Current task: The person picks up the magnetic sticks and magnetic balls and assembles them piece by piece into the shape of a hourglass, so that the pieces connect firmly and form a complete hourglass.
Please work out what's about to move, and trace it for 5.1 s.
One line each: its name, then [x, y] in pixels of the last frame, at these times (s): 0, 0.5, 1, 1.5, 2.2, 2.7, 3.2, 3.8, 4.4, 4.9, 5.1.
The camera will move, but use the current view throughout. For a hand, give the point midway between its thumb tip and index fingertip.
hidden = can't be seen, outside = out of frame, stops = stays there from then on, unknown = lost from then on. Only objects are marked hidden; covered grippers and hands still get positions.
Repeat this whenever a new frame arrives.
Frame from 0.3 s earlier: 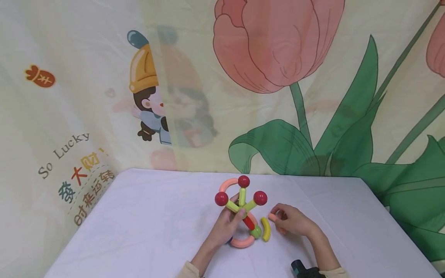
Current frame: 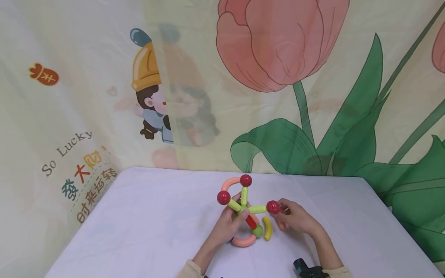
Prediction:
light green stick with red ball: [266, 208] [281, 265] [281, 267] [278, 251] [264, 209] [260, 206] stops
pink curved magnetic stick: [281, 218] [280, 210] [293, 245] [296, 245] hidden hidden hidden [275, 196] [264, 189] stops
right hand: [272, 213] [273, 204] [282, 257] [282, 254] [267, 210] [259, 203] [262, 199] [268, 191] [259, 183] stops

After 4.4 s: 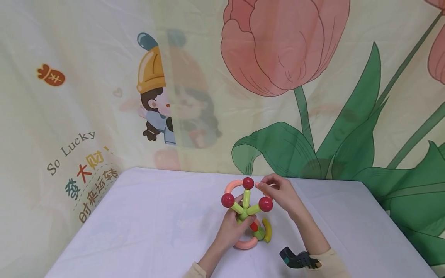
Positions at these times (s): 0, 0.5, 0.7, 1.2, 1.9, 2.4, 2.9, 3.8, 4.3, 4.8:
light green stick with red ball: [260, 206] [260, 207] [260, 206] [258, 205] [253, 204] [254, 203] [254, 199] [253, 195] [257, 196] [257, 196]
pink curved magnetic stick: [265, 191] [264, 191] [262, 191] [258, 189] [254, 188] [253, 187] [250, 183] [247, 181] [251, 183] [250, 183]
yellow curved magnetic stick: [268, 230] [268, 230] [268, 230] [268, 230] [269, 230] [271, 225] [271, 213] [267, 210] [263, 211] [260, 210]
left hand: [251, 206] [251, 205] [251, 206] [248, 204] [247, 202] [245, 201] [242, 201] stops
right hand: [260, 185] [258, 187] [257, 187] [259, 186] [268, 235] [268, 229] [269, 218] [265, 214] [262, 214] [258, 214]

